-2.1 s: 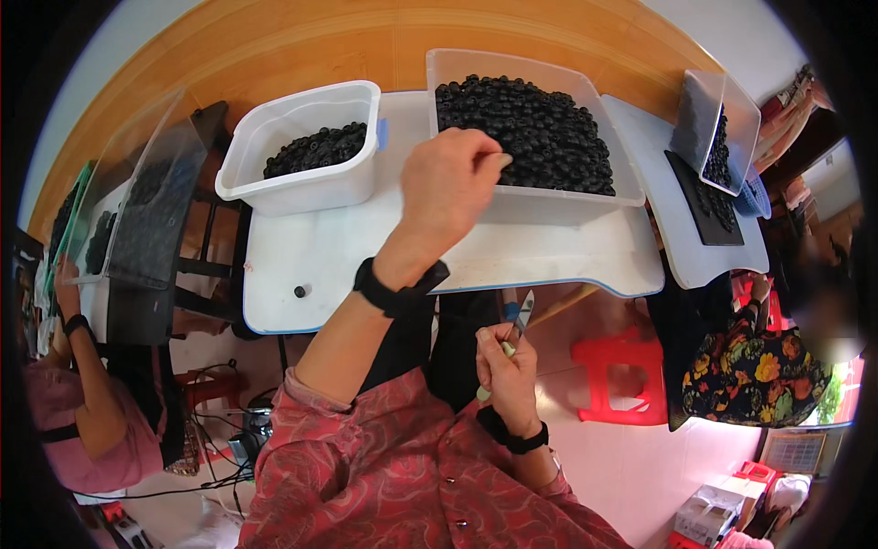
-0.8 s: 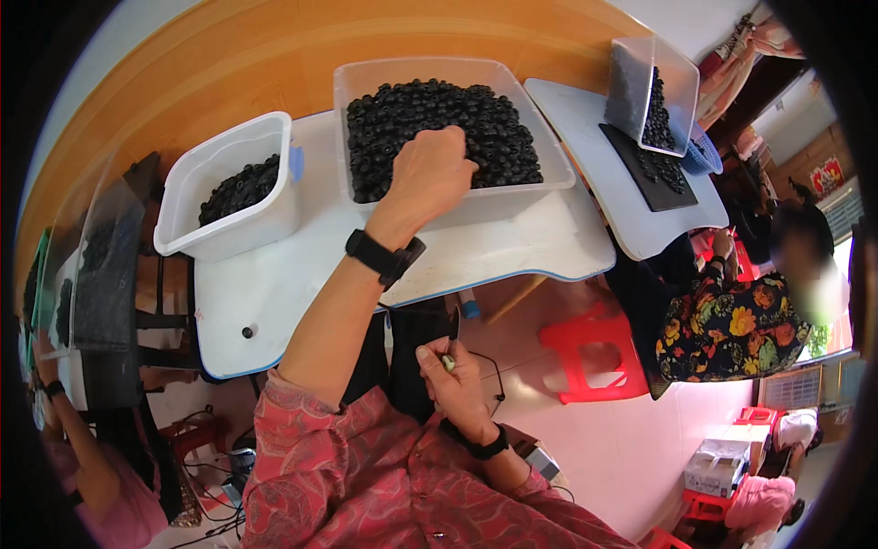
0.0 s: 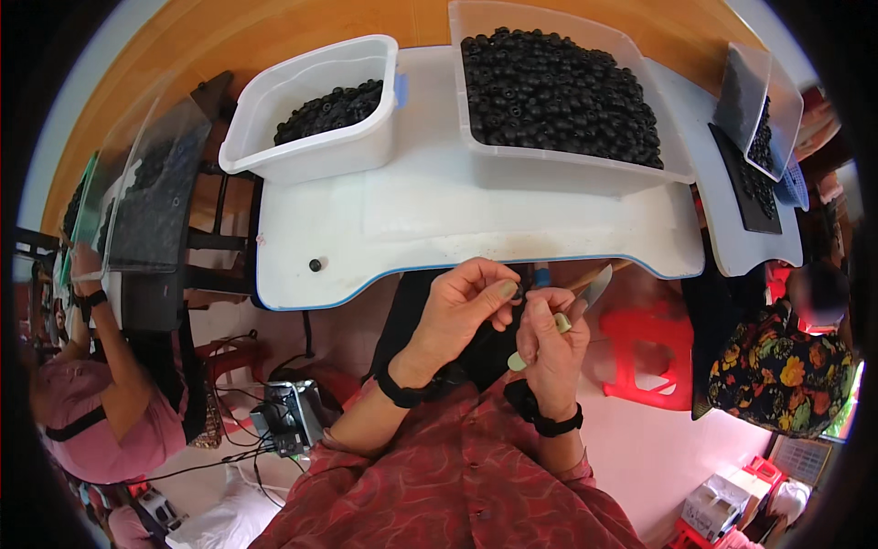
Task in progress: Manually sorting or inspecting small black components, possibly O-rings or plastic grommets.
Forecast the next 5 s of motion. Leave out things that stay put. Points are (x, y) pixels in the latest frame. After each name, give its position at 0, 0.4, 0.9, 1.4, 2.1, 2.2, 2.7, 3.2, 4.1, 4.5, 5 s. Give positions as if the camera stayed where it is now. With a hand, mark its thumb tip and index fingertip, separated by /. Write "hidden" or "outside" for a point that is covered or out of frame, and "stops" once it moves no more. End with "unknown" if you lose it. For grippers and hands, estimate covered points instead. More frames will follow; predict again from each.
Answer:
small knife with pale green handle: (564, 320) (556, 317) (533, 331) (512, 328) (511, 326) (511, 326) (508, 329) (507, 331) (511, 316) (546, 335) (539, 338)
small black grommet: (517, 292) (511, 304) (508, 305) (508, 306) (509, 306) (509, 307) (508, 310) (507, 312) (498, 333) (498, 312) (498, 307)
left hand: (508, 283)/(517, 276) (501, 293)/(515, 291) (494, 292)/(508, 292) (495, 299)/(505, 295) (494, 303)/(500, 298) (493, 309)/(498, 304) (489, 303)/(493, 302) (491, 309)/(498, 303) (485, 316)/(490, 315) (484, 304)/(489, 307) (486, 302)/(496, 295)
right hand: (543, 299)/(535, 301) (531, 301)/(528, 306) (520, 311)/(522, 302) (508, 325)/(515, 297) (506, 320)/(516, 295) (507, 318)/(516, 295) (506, 321)/(515, 300) (501, 326)/(513, 299) (504, 318)/(512, 299) (514, 318)/(511, 307) (503, 318)/(510, 316)

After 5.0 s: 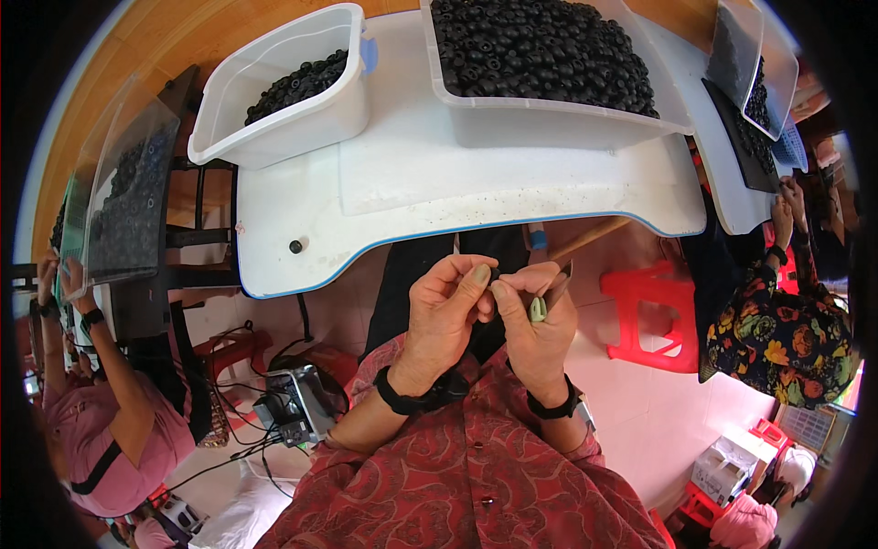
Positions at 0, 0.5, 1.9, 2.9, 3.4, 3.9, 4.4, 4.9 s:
small knife with pale green handle: (540, 306) (553, 296) (504, 302) (502, 303) (554, 301) (553, 293) (549, 296) (542, 300)
small black grommet: (494, 274) (500, 280) (498, 283) (500, 286) (500, 282) (500, 291) (497, 284) (489, 276)
left hand: (481, 269)/(491, 262) (486, 277)/(501, 264) (483, 287)/(493, 267) (486, 294)/(492, 274) (487, 287)/(491, 273) (479, 285)/(491, 278) (480, 282)/(487, 273) (468, 273)/(478, 264)
right hand: (501, 286)/(508, 283) (515, 283)/(515, 279) (505, 297)/(508, 264) (512, 296)/(510, 264) (519, 285)/(510, 280) (523, 280)/(512, 290) (512, 284)/(507, 277) (505, 289)/(501, 267)

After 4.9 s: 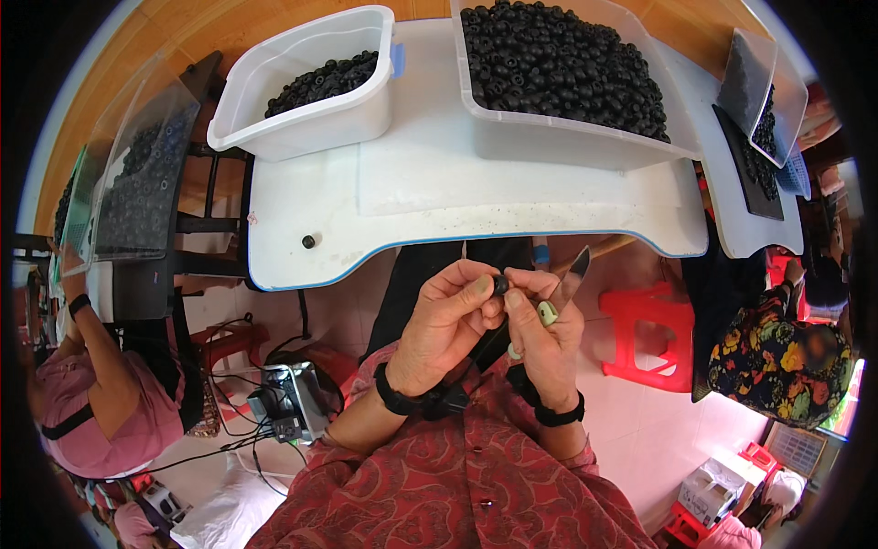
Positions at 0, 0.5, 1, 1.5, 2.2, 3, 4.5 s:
small knife with pale green handle: (549, 310) (508, 306) (507, 307) (537, 302) (507, 320) (533, 304) (536, 304)
small black grommet: (499, 284) (504, 287) (505, 289) (490, 285) (480, 270) hidden hidden
left hand: (479, 280)/(489, 272) (486, 288)/(492, 275) (484, 291)/(493, 278) (473, 280)/(483, 275) (466, 267)/(473, 265) (447, 52)/(444, 49) (492, 244)/(512, 233)
right hand: (514, 297)/(511, 276) (516, 309)/(512, 271) (505, 304)/(512, 271) (515, 290)/(516, 274) (490, 283)/(494, 280) (506, 290)/(514, 288) (511, 289)/(514, 289)

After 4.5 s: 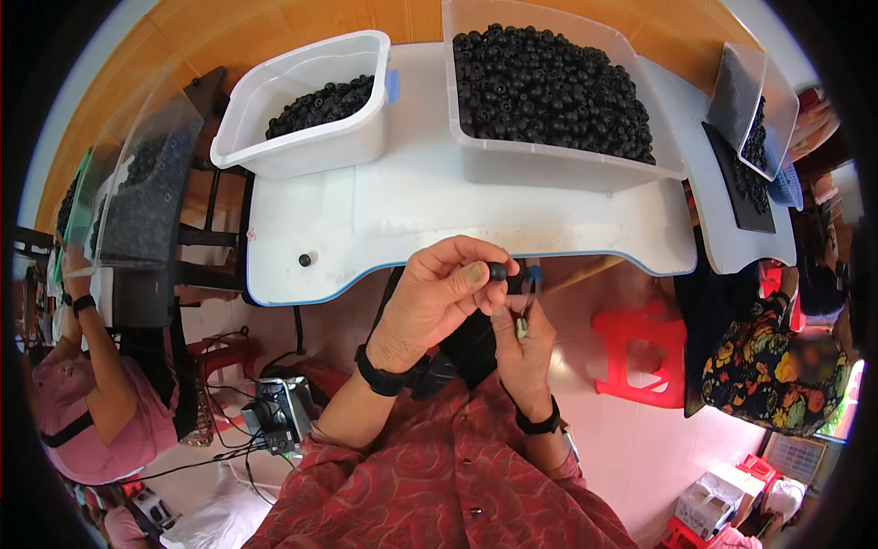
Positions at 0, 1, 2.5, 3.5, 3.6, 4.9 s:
small knife with pale green handle: (523, 323) (549, 328) (499, 332) stops
small black grommet: (497, 272) (503, 313) (501, 311) (497, 314) (498, 313) hidden
left hand: (477, 265)/(496, 255) (492, 311)/(503, 297) (482, 319)/(494, 302) (481, 318)/(492, 297) (480, 318)/(492, 298) (481, 318)/(490, 306)
right hand: (498, 308)/(501, 308) (524, 313)/(515, 317) (498, 326)/(506, 297) stops

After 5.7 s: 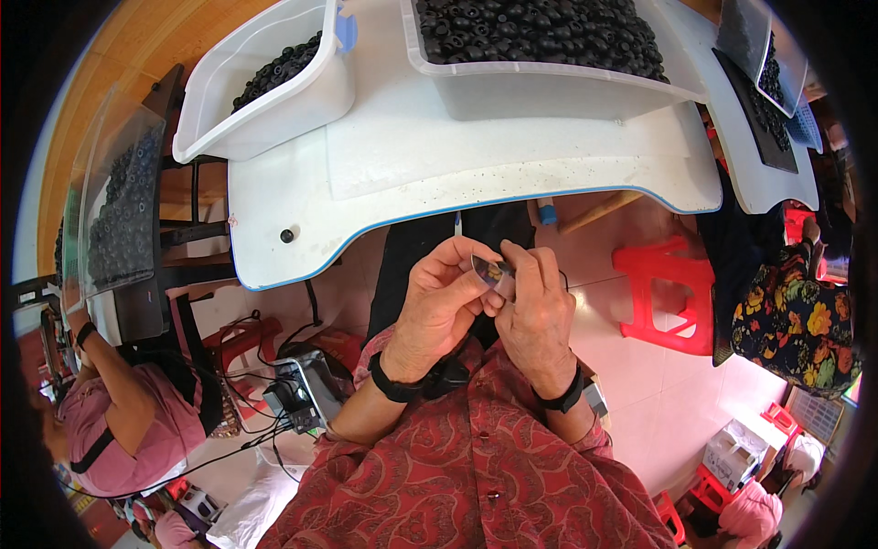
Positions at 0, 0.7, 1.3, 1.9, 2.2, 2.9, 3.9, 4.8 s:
small knife with pale green handle: (505, 287) (553, 278) (553, 285) (554, 286) (509, 288) (498, 287) (506, 268) (518, 292)
small black grommet: (502, 266) (494, 276) (497, 279) (495, 276) (489, 270) (494, 267) (493, 289) (494, 278)
left hand: (485, 271)/(491, 256) (480, 278)/(486, 266) (474, 266)/(490, 264) (474, 267)/(486, 264) (471, 263)/(484, 261) (469, 264)/(483, 259) (472, 277)/(481, 274) (478, 271)/(483, 267)
right hand: (506, 285)/(509, 246) (521, 260)/(518, 251) (516, 271)/(506, 278) (514, 273)/(509, 275) (508, 277)/(504, 251) (496, 283)/(503, 245) (507, 273)/(516, 243) (485, 287)/(497, 298)

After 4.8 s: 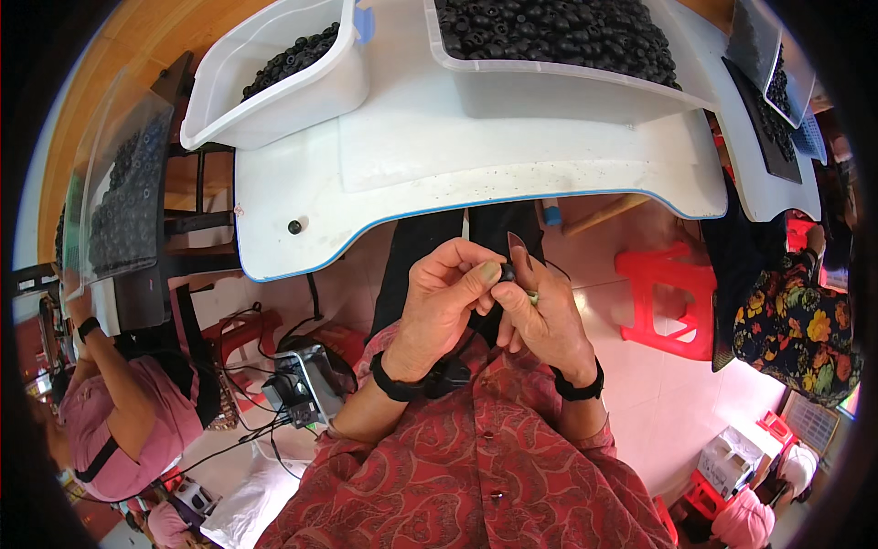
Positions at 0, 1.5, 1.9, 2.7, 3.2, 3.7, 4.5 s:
small knife with pale green handle: (530, 288) (510, 286) (558, 287) (557, 289) (535, 282) (524, 283) (535, 278)
small black grommet: (506, 273) (497, 266) (500, 273) (494, 277) (480, 279) (467, 269) hidden
left hand: (491, 266)/(495, 261) (479, 261)/(488, 254) (480, 262)/(490, 265) (473, 262)/(482, 259) (465, 268)/(467, 269) (450, 251)/(459, 254) (257, 44)/(272, 47)
right hand: (498, 281)/(507, 293) (484, 282)/(509, 292) (507, 278)/(515, 266) (512, 278)/(505, 272) (494, 265)/(499, 281) (483, 270)/(479, 267) (506, 259)/(501, 268)

